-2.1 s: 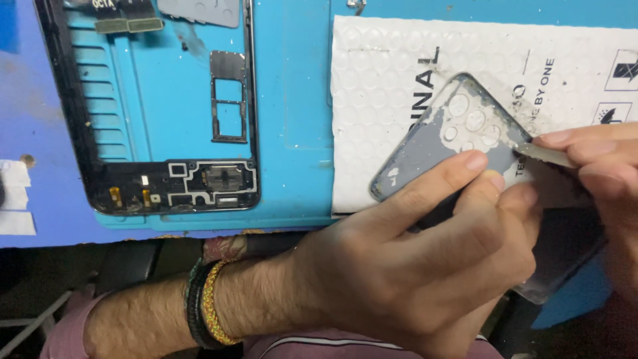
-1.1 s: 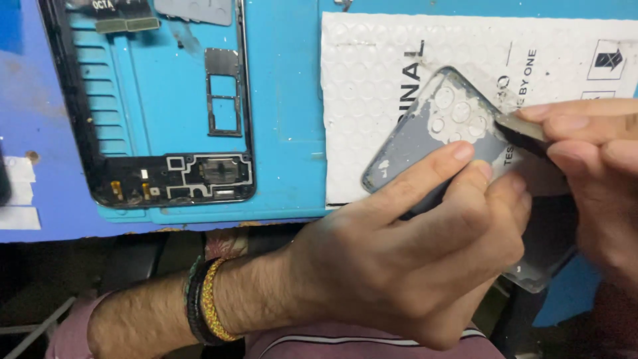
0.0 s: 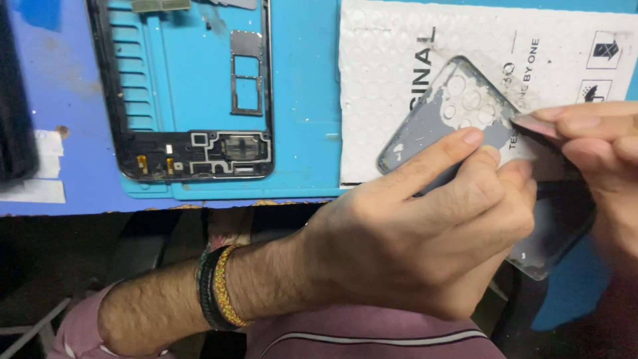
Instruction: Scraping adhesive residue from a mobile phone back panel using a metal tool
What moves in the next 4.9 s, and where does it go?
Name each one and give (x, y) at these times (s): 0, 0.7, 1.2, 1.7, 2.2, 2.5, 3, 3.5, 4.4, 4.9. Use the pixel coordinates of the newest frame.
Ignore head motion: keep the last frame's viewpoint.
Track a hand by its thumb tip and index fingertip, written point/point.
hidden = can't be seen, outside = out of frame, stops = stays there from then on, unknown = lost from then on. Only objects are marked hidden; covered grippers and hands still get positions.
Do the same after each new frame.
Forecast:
metal scraping blade tool: (554, 135) (544, 128) (549, 140) (566, 156) (554, 145) (564, 153) (542, 127) (543, 126) (556, 139) (557, 136)
left hand: (507, 230)/(526, 176) (516, 220)/(531, 171) (515, 239)/(530, 191) (517, 231)/(531, 179) (513, 229)/(531, 178) (511, 231)/(526, 185) (513, 230)/(525, 192) (511, 230)/(526, 184) (525, 227)/(535, 184) (532, 213)/(531, 182)
right hand: (591, 140)/(577, 140) (570, 135)/(573, 132) (570, 150)/(606, 149) (590, 174)/(631, 178) (576, 172)/(615, 168) (587, 168)/(600, 173) (555, 140)/(563, 135) (565, 136)/(601, 137) (578, 137)/(561, 131) (577, 136)/(561, 135)

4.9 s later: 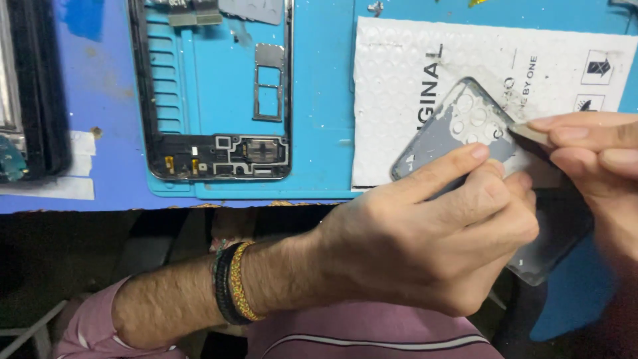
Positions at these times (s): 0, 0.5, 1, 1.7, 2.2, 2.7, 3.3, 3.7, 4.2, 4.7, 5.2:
metal scraping blade tool: (552, 144) (545, 140) (544, 139) (532, 124) (528, 126) (522, 123) (539, 139) (536, 129) (534, 128) (537, 132) (530, 123)
left hand: (529, 214)/(528, 185) (511, 227)/(525, 187) (526, 218)/(525, 187) (511, 231)/(528, 197) (516, 227)/(530, 194) (515, 228)/(531, 191) (524, 228)/(535, 179) (520, 227)/(533, 192) (522, 227)/(534, 185) (518, 228)/(531, 193) (516, 226)/(529, 191)
right hand: (571, 144)/(556, 143) (563, 137)/(551, 138) (554, 161)/(536, 137) (547, 119)/(537, 122) (547, 121)/(542, 128) (531, 122)/(520, 113) (558, 149)/(560, 151) (554, 128)/(553, 137) (549, 139)/(580, 135) (556, 128)/(551, 133) (547, 119)/(531, 125)

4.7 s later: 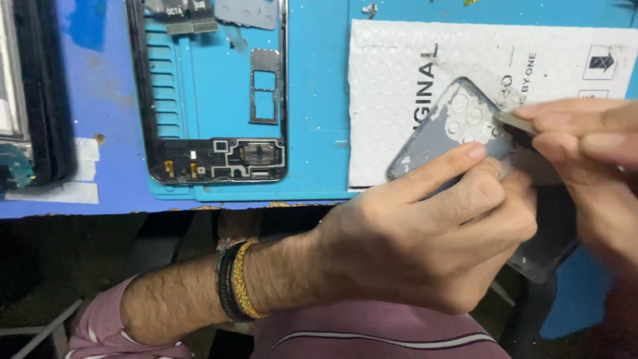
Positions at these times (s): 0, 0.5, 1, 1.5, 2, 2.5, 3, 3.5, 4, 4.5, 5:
translucent grey phone back panel: (494, 182) (492, 182) (493, 183) (503, 202) (499, 196) (487, 196) (482, 194) (483, 192) (484, 191) (488, 191) (491, 193)
metal scraping blade tool: (535, 132) (528, 123) (524, 123) (570, 145) (528, 145) (536, 137) (539, 133) (537, 133) (531, 133) (536, 139) (528, 138)
left hand: (506, 231)/(523, 194) (503, 229)/(521, 193) (507, 230)/(524, 193) (551, 266)/(563, 213) (491, 243)/(507, 194) (476, 231)/(494, 192) (471, 229)/(487, 194) (478, 226)/(491, 193) (478, 230)/(493, 190) (481, 227)/(498, 188) (489, 226)/(500, 190)
right hand: (554, 128)/(549, 132) (545, 118)/(529, 124) (540, 120)/(527, 128) (546, 137)/(522, 141) (541, 146)/(526, 147) (560, 144)/(574, 141) (565, 142)/(557, 142) (552, 131)/(537, 143) (559, 141)/(552, 147) (562, 135)/(558, 144) (532, 176)/(523, 150)

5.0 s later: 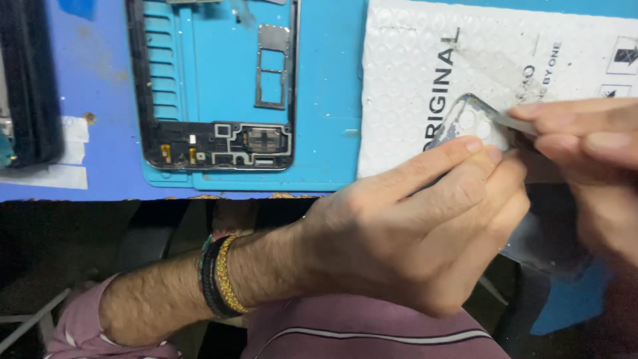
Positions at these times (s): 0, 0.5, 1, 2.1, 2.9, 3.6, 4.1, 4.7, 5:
translucent grey phone back panel: (512, 186) (513, 188) (514, 189) (507, 191) (505, 195) (505, 201) (505, 198) (506, 198) (514, 203)
metal scraping blade tool: (538, 133) (538, 135) (542, 134) (522, 121) (526, 126) (510, 121) (510, 115) (527, 130) (532, 132)
left hand: (513, 221)/(519, 184) (509, 228)/(522, 184) (508, 231)/(522, 187) (499, 230)/(517, 186) (490, 232)/(506, 197) (495, 233)/(509, 195) (495, 229)/(516, 191) (495, 233)/(506, 202) (494, 236)/(506, 203)
right hand: (540, 172)/(532, 145) (559, 142)/(540, 152) (546, 132)/(555, 136) (548, 146)/(557, 141) (545, 142)/(562, 143) (527, 127)/(514, 123) (525, 119)/(534, 125) (542, 148)/(530, 142) (529, 123)/(524, 125)

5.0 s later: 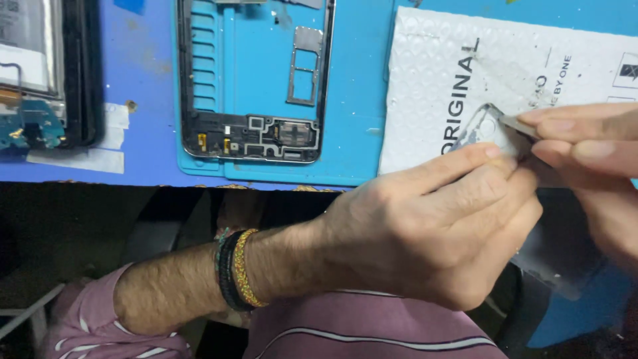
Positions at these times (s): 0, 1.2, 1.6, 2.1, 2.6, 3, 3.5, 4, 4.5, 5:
metal scraping blade tool: (540, 137) (520, 119) (537, 133) (532, 136) (522, 129) (528, 131) (526, 134) (529, 133) (535, 136) (524, 124)
right hand: (538, 128)/(533, 130) (532, 113)/(525, 118) (545, 147)/(552, 144) (544, 158)/(528, 136) (534, 143)/(518, 149) (537, 155)/(526, 123) (553, 165)/(526, 127) (542, 152)/(535, 129) (542, 158)/(551, 153) (541, 155)/(523, 152)

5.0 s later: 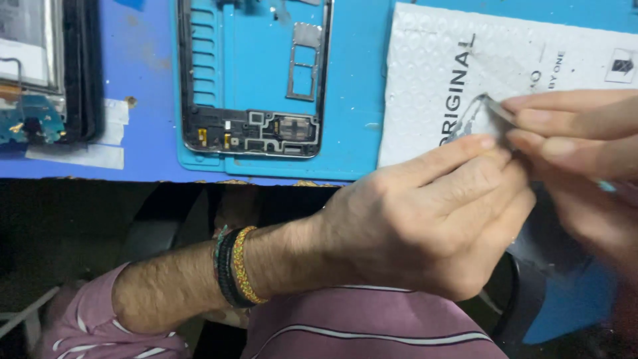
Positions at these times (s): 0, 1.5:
translucent grey phone back panel: (520, 186) (537, 198)
left hand: (511, 218)/(519, 193) (507, 235)/(536, 187)
right hand: (537, 154)/(519, 151) outside/(551, 95)

